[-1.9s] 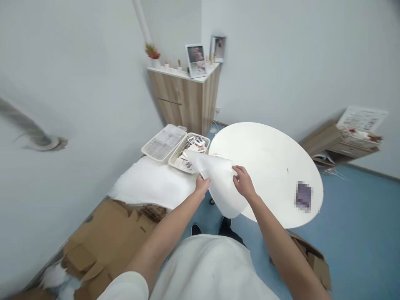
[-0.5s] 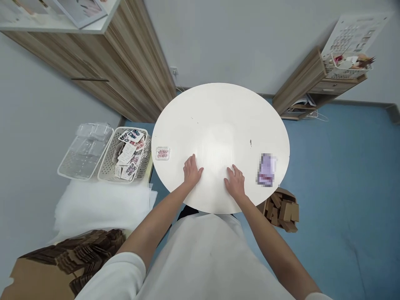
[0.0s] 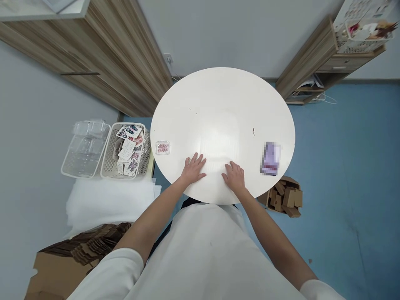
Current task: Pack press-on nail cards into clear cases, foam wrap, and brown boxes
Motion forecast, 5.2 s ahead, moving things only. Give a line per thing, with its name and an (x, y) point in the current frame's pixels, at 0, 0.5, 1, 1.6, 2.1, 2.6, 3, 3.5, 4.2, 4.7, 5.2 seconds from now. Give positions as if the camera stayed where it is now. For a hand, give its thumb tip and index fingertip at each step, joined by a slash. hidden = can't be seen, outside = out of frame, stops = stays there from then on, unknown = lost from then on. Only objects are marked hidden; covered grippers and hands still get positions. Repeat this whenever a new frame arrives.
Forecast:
clear case with pink nails: (162, 148) (162, 148) (162, 148) (170, 151) (207, 169) (218, 172) (218, 173) stops
left hand: (205, 174)/(208, 161) (206, 174)/(208, 161) (160, 157)/(152, 147) (166, 161)/(166, 150) (198, 180)/(202, 167) (210, 185)/(212, 171) (206, 188)/(210, 178) (205, 193)/(207, 188) (202, 177)/(202, 179) (204, 177)/(212, 174) (212, 185)/(216, 176)
right hand: (224, 174)/(224, 166) (223, 174)/(225, 166) (176, 164)/(178, 156) (167, 161)/(174, 152) (212, 182)/(212, 171) (224, 186)/(222, 175) (220, 195)/(219, 187) (221, 189)/(220, 191) (233, 181)/(231, 184) (228, 181)/(221, 179) (222, 185)/(220, 180)

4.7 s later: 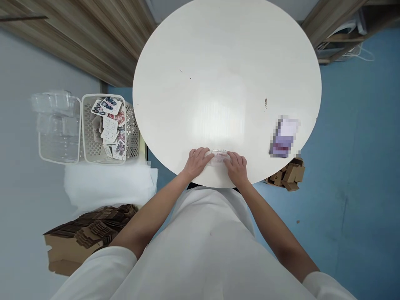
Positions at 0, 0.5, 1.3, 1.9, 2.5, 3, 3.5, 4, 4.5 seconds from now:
white foam wrap sheet: (218, 132) (219, 133) (218, 138) (219, 136) (219, 137) (214, 145) stops
left hand: (203, 160)/(212, 157) (213, 169)/(217, 159) (212, 163)/(210, 165) (201, 151)/(196, 155) (211, 164)/(215, 149) (211, 169)/(211, 164) (200, 153)/(194, 157) (209, 168)/(214, 152) (211, 162)/(211, 151)
right hand: (231, 164)/(223, 161) (223, 169)/(222, 163) (221, 164)/(222, 161) (236, 151)/(234, 149) (220, 165)/(220, 155) (218, 170)/(219, 164) (233, 157)/(233, 157) (218, 169)/(217, 157) (219, 163)/(221, 155)

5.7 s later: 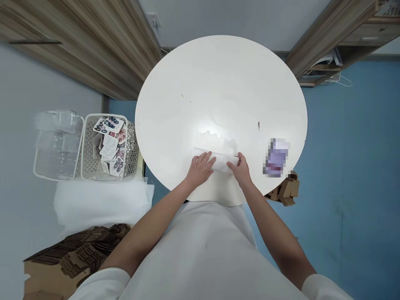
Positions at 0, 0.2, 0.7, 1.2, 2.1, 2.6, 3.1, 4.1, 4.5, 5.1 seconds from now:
white foam wrap sheet: (217, 155) (214, 152) (215, 155) (207, 153) (198, 161) (198, 169) (207, 165) (206, 167) (206, 167) (203, 172)
left hand: (211, 170)/(216, 159) (211, 169)/(215, 159) (213, 170)/(214, 153) (213, 174)/(214, 160) (191, 168)/(181, 163) (193, 180)/(186, 172) (205, 180)/(206, 177) (207, 183)/(207, 174) (207, 185)/(205, 170) (201, 181)/(203, 175)
right hand: (229, 162)/(238, 153) (226, 162)/(230, 153) (227, 163)/(234, 155) (216, 162)/(216, 158) (208, 176)/(207, 163) (207, 186)/(207, 172) (207, 182)/(207, 171) (210, 183)/(207, 168) (208, 186)/(205, 170) (206, 181)/(206, 179)

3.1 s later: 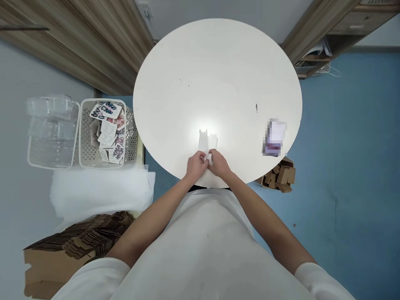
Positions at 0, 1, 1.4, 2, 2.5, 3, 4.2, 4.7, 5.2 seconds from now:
white foam wrap sheet: (208, 148) (206, 149) (207, 150) (205, 154) (206, 146) (206, 148) (147, 116) stops
left hand: (207, 161)/(207, 158) (209, 165)/(208, 156) (208, 166)/(206, 152) (202, 163)/(204, 158) (199, 151)/(198, 149) (199, 153)/(198, 153) (146, 127)/(136, 118) (148, 133)/(132, 124) (160, 170)/(142, 160)
right hand: (208, 164)/(208, 154) (212, 165)/(207, 150) (210, 169)/(205, 153) (208, 162)/(207, 161) (211, 149)/(214, 139) (213, 163)/(212, 151) (150, 127)/(150, 116) (153, 134)/(160, 116) (180, 163)/(184, 144)

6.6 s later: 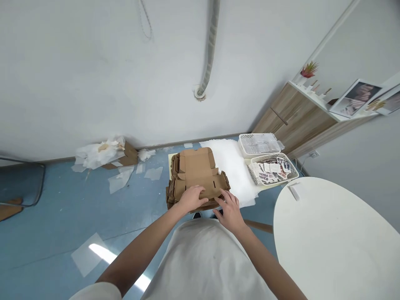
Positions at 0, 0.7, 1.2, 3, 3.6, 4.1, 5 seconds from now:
brown cardboard mailer box: (199, 172) (199, 173) (204, 174) (330, 280) (321, 263) (327, 259) (312, 253)
left hand: (208, 200)/(206, 193) (203, 188)/(205, 189) (206, 199)/(211, 200) (327, 265)/(326, 254) (309, 237)/(309, 230) (309, 279)/(319, 270) (310, 264)/(322, 255)
right hand: (216, 210)/(214, 200) (216, 195)/(216, 191) (222, 185)/(229, 173) outside outside outside (358, 286)/(355, 287)

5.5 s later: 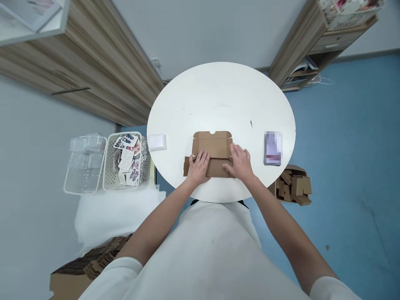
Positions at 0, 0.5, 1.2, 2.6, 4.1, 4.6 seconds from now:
brown cardboard mailer box: (212, 155) (209, 159) (210, 162) (202, 163) (209, 162) (214, 161)
left hand: (209, 177)/(210, 155) (192, 186)/(178, 167) (187, 176)/(188, 173) (191, 186)/(185, 161) (202, 189)/(197, 160) (206, 188)/(197, 159)
right hand: (225, 164)/(229, 147) (220, 180)/(219, 160) (216, 184)/(218, 162) (210, 190)/(209, 162) (225, 173)/(225, 168) (229, 177)/(230, 169)

